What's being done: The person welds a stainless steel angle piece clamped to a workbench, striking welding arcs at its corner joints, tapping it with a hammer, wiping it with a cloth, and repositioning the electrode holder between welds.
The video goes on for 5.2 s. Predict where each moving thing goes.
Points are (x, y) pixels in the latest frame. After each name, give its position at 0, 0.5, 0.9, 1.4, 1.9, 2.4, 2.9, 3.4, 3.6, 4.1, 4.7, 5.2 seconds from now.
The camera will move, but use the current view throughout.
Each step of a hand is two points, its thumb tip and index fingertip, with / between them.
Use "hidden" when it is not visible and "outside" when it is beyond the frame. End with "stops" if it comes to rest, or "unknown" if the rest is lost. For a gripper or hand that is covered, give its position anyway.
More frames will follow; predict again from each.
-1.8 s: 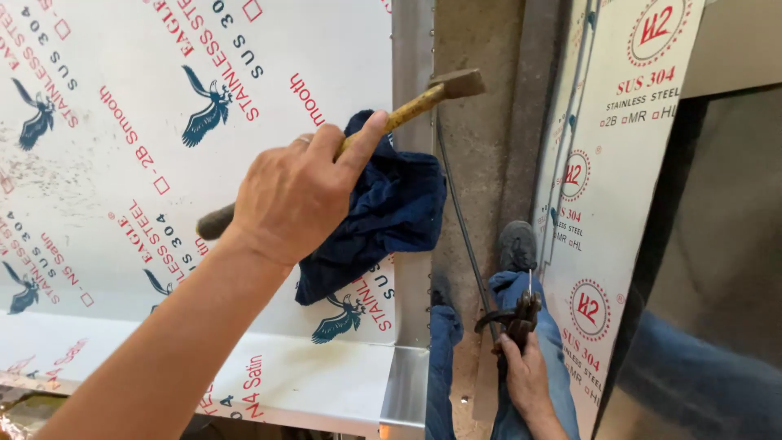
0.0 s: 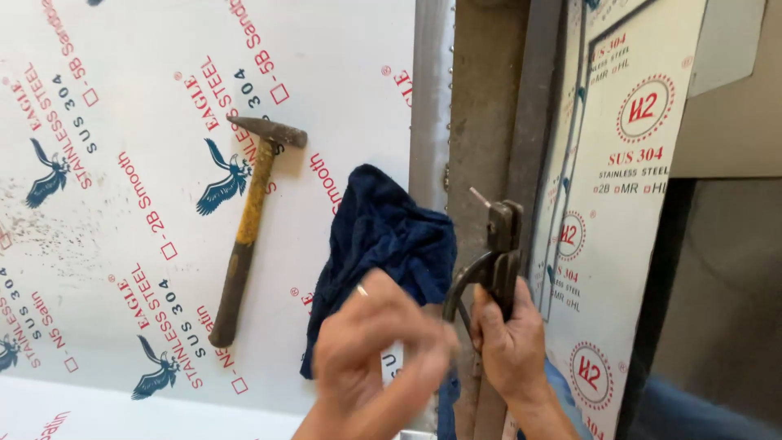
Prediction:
dark blue cloth: (381, 254) (381, 254) (381, 254) (381, 254) (381, 254) (381, 254) (381, 254) (381, 254) (381, 254) (381, 254) (372, 248) (360, 216)
black welding electrode holder: (501, 259) (498, 252) (486, 255) (485, 261) (483, 257) (482, 257) (482, 257) (484, 256) (485, 259) (483, 257) (510, 266) (512, 275)
right hand: (482, 291)/(483, 293) (477, 282)/(476, 280) (466, 284)/(466, 285) (465, 288)/(470, 290) (463, 285)/(467, 288) (463, 284)/(466, 288) (462, 284)/(466, 289) (463, 285)/(466, 289) (464, 285)/(469, 290) (462, 284)/(467, 289) (486, 290)/(488, 292) (491, 301)/(490, 303)

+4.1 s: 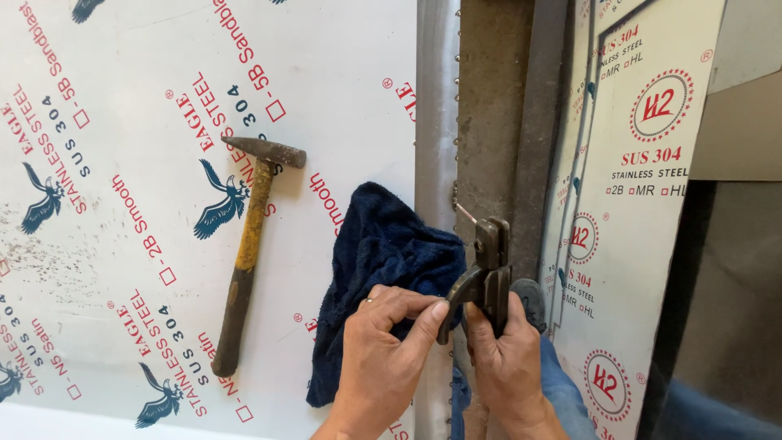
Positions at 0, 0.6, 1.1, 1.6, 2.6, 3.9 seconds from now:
dark blue cloth: (384, 265) (377, 270) (363, 239) (355, 216) (369, 204) (369, 204)
black welding electrode holder: (491, 276) (520, 285) (521, 293) (505, 301) (498, 266) (488, 266)
left hand: (442, 308)/(440, 309) (441, 274)/(395, 249) (429, 253)/(385, 199) (414, 234)/(404, 174) (447, 311)/(439, 298) (442, 310)/(438, 309)
right hand: (470, 305)/(475, 309) (494, 311)/(496, 312) (500, 321)/(499, 322) (490, 329)/(486, 323) (480, 299)/(482, 304) (469, 299)/(476, 305)

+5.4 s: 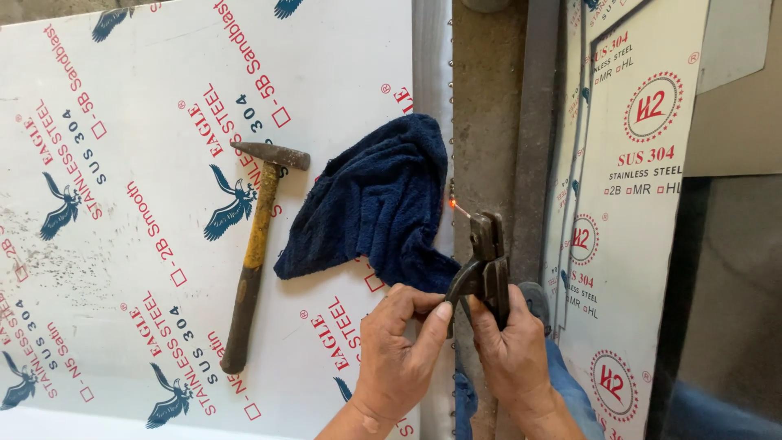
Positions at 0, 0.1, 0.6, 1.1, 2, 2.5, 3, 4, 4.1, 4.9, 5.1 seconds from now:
black welding electrode holder: (487, 268) (487, 268) (488, 270) (486, 269) (485, 272) (486, 273) (483, 273) (483, 276) (484, 281) (482, 277) (481, 285)
right hand: (472, 298)/(481, 304) (472, 298)/(480, 304) (475, 300)/(482, 300) (471, 299)/(478, 304) (471, 301)/(478, 301) (477, 305)/(482, 301) stops

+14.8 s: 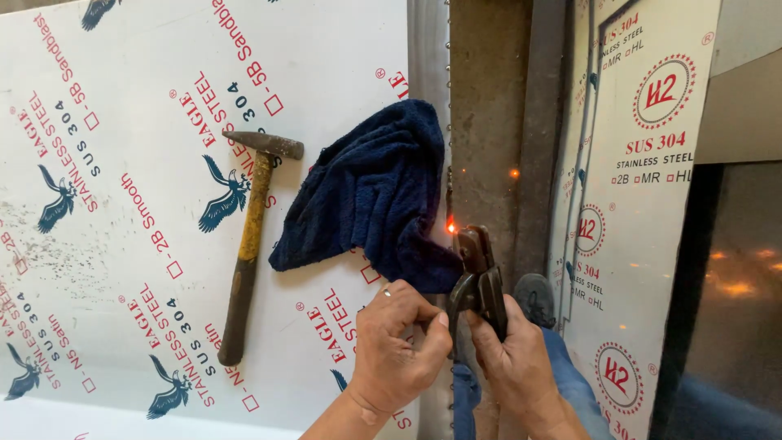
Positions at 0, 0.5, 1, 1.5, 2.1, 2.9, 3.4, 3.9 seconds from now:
dark blue cloth: (371, 194) (371, 194) (371, 194) (367, 192) (397, 230) stops
black welding electrode holder: (480, 282) (482, 284) (482, 286) (539, 307) (565, 387) (557, 374) (565, 257) (570, 328)
left hand: (441, 319)/(432, 328) (441, 322)/(434, 329) (439, 329)/(423, 334) (405, 251)/(393, 197) outside outside outside outside
right hand: (471, 315)/(476, 317) (472, 316)/(477, 314) (473, 318)/(477, 310) (525, 331)/(524, 336) (569, 436)/(548, 369) outside/(574, 423) (561, 283)/(581, 264) (546, 383)/(562, 362)

